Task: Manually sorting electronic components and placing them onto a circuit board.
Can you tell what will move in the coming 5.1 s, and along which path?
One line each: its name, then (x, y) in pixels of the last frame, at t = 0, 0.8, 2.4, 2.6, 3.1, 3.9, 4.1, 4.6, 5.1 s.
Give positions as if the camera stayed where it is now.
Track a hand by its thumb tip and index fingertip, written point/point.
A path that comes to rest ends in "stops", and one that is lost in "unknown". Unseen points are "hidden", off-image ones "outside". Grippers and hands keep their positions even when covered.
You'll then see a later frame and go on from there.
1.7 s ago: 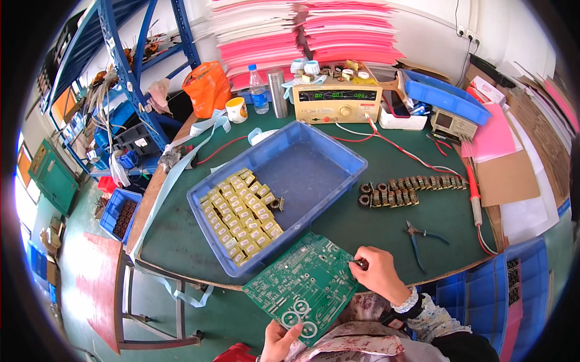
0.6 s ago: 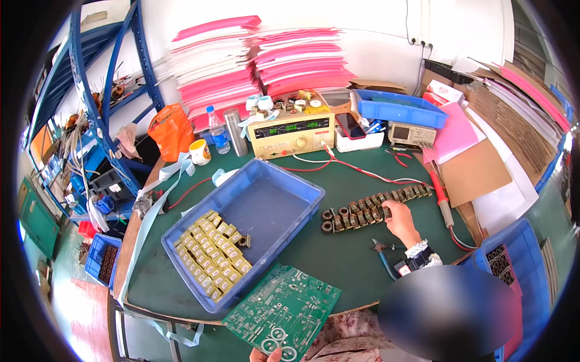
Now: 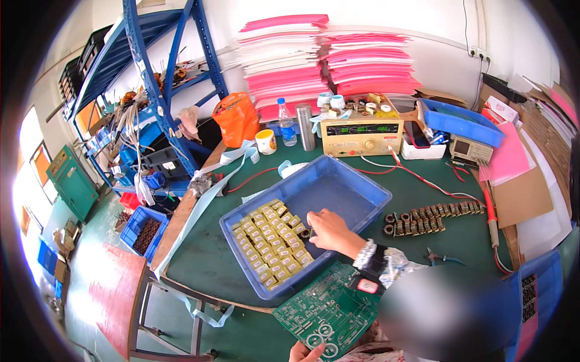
green circuit board: (328, 310) (333, 309) (362, 295) stops
large blue plastic tray: (305, 222) (305, 222) (305, 222) (305, 222) (305, 222) (306, 220) (311, 219) (325, 266) (322, 286)
batch of toroidal inductors: (271, 244) (271, 244) (271, 244) (271, 244) (271, 244) (269, 244) (268, 246) (266, 275) (268, 283)
copper toroidal inductor: (306, 233) (392, 284) (445, 221) (441, 222) (447, 222) hidden hidden hidden hidden
left hand: (320, 347)/(320, 335) (321, 347)/(322, 334) (331, 329)/(331, 336) (316, 327)/(319, 334) (248, 324)/(251, 320) (258, 288)/(246, 274) (256, 297)/(248, 283) (210, 320)/(207, 296) (200, 310)/(193, 299)
right hand: (311, 238)/(309, 222) (392, 293)/(391, 278) (446, 226)/(446, 213) (443, 229)/(441, 215) (438, 216)/(431, 201) (378, 188)/(366, 177) (386, 196)/(378, 195) (427, 270)/(426, 240) (419, 294)/(427, 270)

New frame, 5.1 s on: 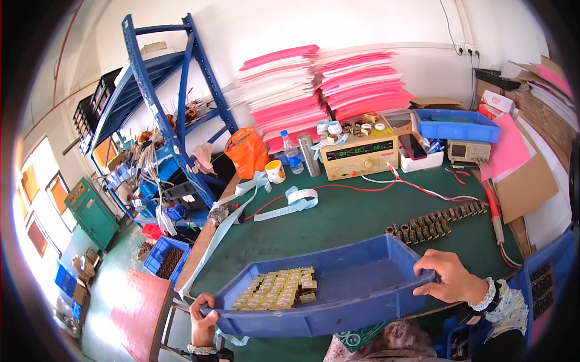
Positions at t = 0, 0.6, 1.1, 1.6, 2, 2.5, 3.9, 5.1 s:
large blue plastic tray: (319, 291) (312, 268) (314, 237) (314, 233) (317, 226) (326, 228) (307, 258) (202, 270)
batch of toroidal inductors: (275, 291) hidden hidden hidden hidden hidden hidden (296, 251)
copper toroidal inductor: hidden hidden hidden hidden hidden hidden (352, 293) (388, 273)
left hand: (218, 315)/(213, 308) (194, 236)/(211, 244) (209, 215)/(222, 215) (231, 241)/(241, 235) (239, 233)/(250, 229) (248, 223)/(260, 223) (230, 310)/(244, 304) (270, 342)/(269, 336)
right hand: (411, 297)/(420, 274) (399, 244)/(414, 248) (390, 191)/(405, 211) (388, 178)/(404, 203) (387, 160)/(395, 184) (382, 158)/(388, 172) (388, 230)/(390, 207) (390, 282)/(388, 267)

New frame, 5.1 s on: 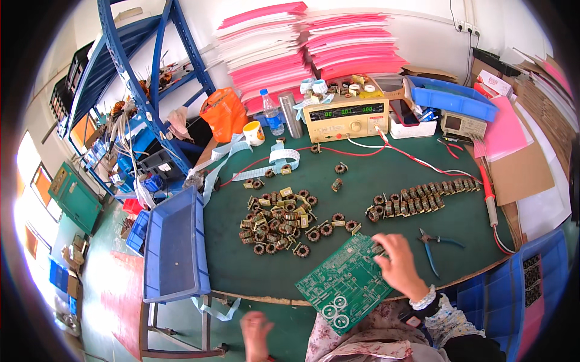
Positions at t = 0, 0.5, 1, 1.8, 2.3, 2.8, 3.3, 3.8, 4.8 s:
copper toroidal inductor: (378, 248) (406, 250) (400, 264) (387, 283) (454, 199) (430, 224) (383, 279) (352, 305) (438, 199)
left hand: (253, 322)/(252, 315) (311, 318)/(313, 306) (307, 310)/(308, 296) (318, 315)/(313, 298) (315, 320)/(320, 304) (315, 308)/(320, 308) (309, 312)/(310, 305) (339, 306)/(351, 302) (299, 315)/(307, 321)
right hand: (379, 258)/(378, 241) (412, 256)/(403, 243) (398, 273)/(400, 256) (384, 292)/(384, 275) (451, 207)/(452, 192) (426, 236)/(435, 211) (379, 291)/(391, 268) (354, 309)/(355, 299) (439, 205)/(436, 190)

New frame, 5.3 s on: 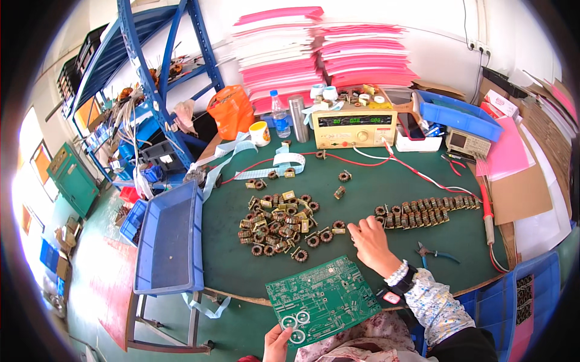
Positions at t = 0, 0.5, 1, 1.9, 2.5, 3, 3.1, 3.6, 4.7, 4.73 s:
green circuit board: (323, 300) (326, 295) (325, 296) (332, 292) (332, 294) (321, 297) (323, 297) (323, 298) (325, 297) (327, 295)
copper toroidal inductor: (354, 231) (384, 284) (381, 293) (453, 213) stops
copper toroidal inductor: (372, 223) (372, 223) (372, 223) (372, 223) (370, 224) (363, 254) (365, 255) (383, 293) (453, 215) (457, 215)
left hand: (290, 329)/(297, 322) (299, 320)/(303, 310) (300, 321)/(304, 311) (298, 330)/(305, 316) (301, 323)/(306, 315) (295, 325)/(297, 314) stops
right hand: (355, 242)/(353, 228) (384, 291)/(384, 275) (380, 302)/(380, 287) (451, 222)/(451, 208) (371, 230)/(368, 217) (365, 265)/(365, 245) (366, 267)/(367, 249) (386, 301)/(379, 287) (450, 229)/(450, 214) (460, 223)/(460, 208)

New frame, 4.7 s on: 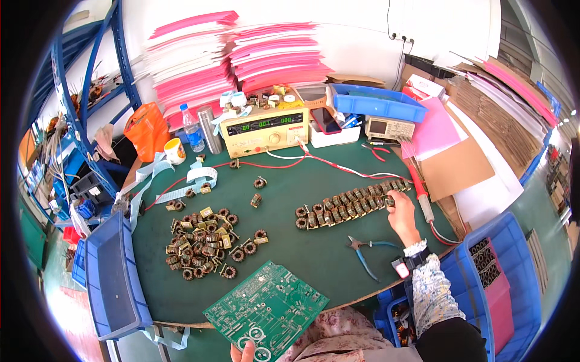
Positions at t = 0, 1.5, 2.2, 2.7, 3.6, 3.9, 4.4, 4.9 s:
green circuit board: (266, 310) (261, 313) (260, 313) (261, 312) (257, 311) (250, 309) (249, 300) (255, 313)
copper toroidal inductor: (261, 236) (318, 297) (309, 298) (371, 215) hidden hidden hidden hidden
copper toroidal inductor: (259, 183) (259, 183) (259, 183) (259, 183) (257, 185) (259, 183) (265, 219) (265, 219)
copper toroidal inductor: (256, 200) (256, 200) (256, 200) (256, 200) (256, 200) (258, 198) (252, 216) (252, 216)
copper toroidal inductor: (235, 164) (235, 164) (235, 164) (235, 164) (235, 164) (235, 164) (235, 163) (242, 219)
left hand: (250, 344)/(250, 334) (252, 344)/(251, 332) (254, 344)/(251, 331) (248, 346)/(248, 335) (241, 347)/(241, 337) (230, 349)/(229, 340) (228, 341)/(231, 336) (237, 346)/(237, 338)
right hand: (394, 208)/(390, 194) (321, 305)/(315, 291) (310, 308)/(307, 291) (372, 222)/(375, 203) (263, 209)/(259, 190) (249, 198)/(259, 189) (242, 172)/(234, 167) (259, 217)/(256, 215)

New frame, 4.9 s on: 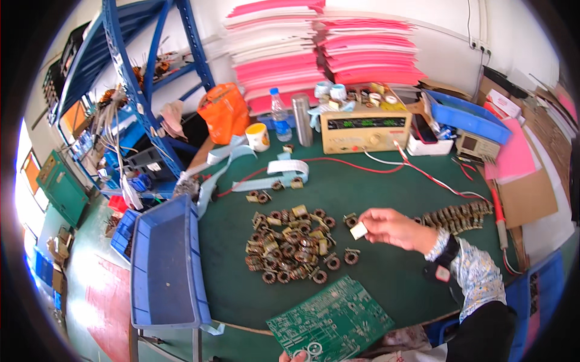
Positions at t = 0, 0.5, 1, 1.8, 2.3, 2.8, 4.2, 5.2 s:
green circuit board: (330, 321) (342, 325) (343, 326) (339, 325) (341, 320) (346, 329) stops
copper toroidal inductor: (371, 228) (371, 228) (371, 228) (371, 228) (371, 228) (373, 228) (465, 241) hidden
copper toroidal inductor: (360, 229) (409, 309) (411, 310) (477, 233) (482, 218) (490, 223) hidden hidden
left hand: (302, 353)/(304, 344) (320, 352)/(321, 340) (325, 354)/(324, 338) (317, 356)/(320, 347) outside/(323, 345) (326, 358)/(329, 349) (320, 356)/(323, 348) (325, 356)/(326, 348)
right hand: (366, 225)/(361, 222) (403, 311)/(402, 298) (404, 312)/(404, 299) (470, 241)/(475, 225) (476, 222)/(477, 202) (374, 240)/(364, 230) (461, 247)/(465, 232) (353, 232)/(347, 217)

